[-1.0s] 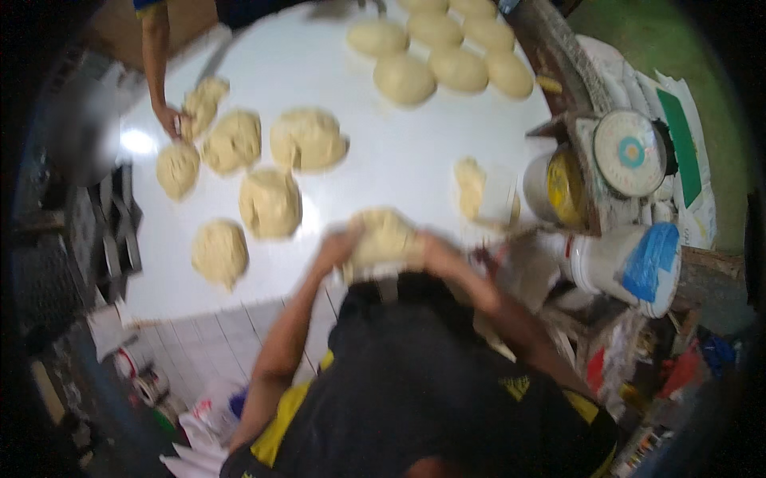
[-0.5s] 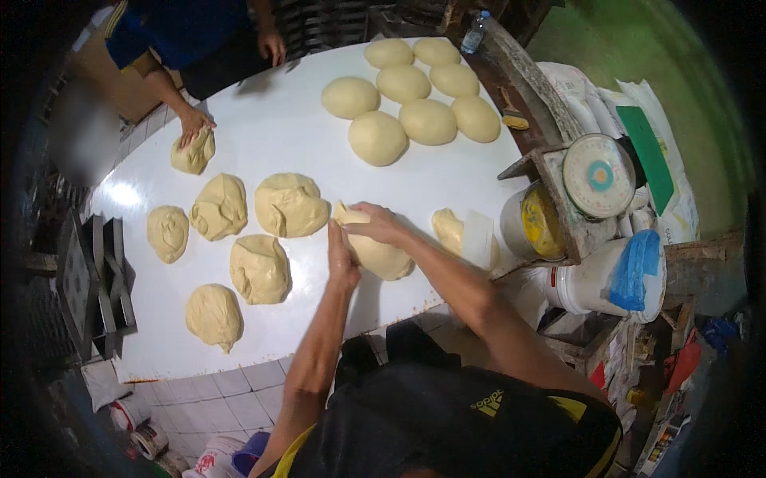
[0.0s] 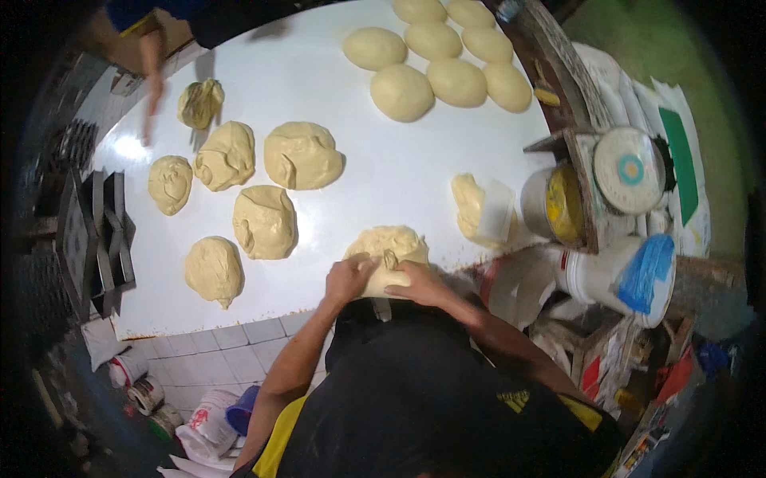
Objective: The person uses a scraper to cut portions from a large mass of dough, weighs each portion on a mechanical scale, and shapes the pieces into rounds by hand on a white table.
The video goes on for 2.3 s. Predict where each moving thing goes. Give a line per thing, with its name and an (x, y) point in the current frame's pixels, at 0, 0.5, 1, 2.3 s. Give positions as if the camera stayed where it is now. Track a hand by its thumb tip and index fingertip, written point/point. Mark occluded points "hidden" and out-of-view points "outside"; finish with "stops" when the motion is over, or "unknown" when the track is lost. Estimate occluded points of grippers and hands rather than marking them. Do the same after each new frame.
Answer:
large pale dough piece: (387, 259) (389, 202) (380, 260) (392, 205)
left hand: (372, 255)/(361, 246) (350, 180)/(360, 169) (369, 251)/(355, 239) (354, 199)/(362, 193)
right hand: (388, 285)/(397, 263) (356, 184)/(369, 164) (389, 268)/(400, 244) (378, 176)/(380, 177)

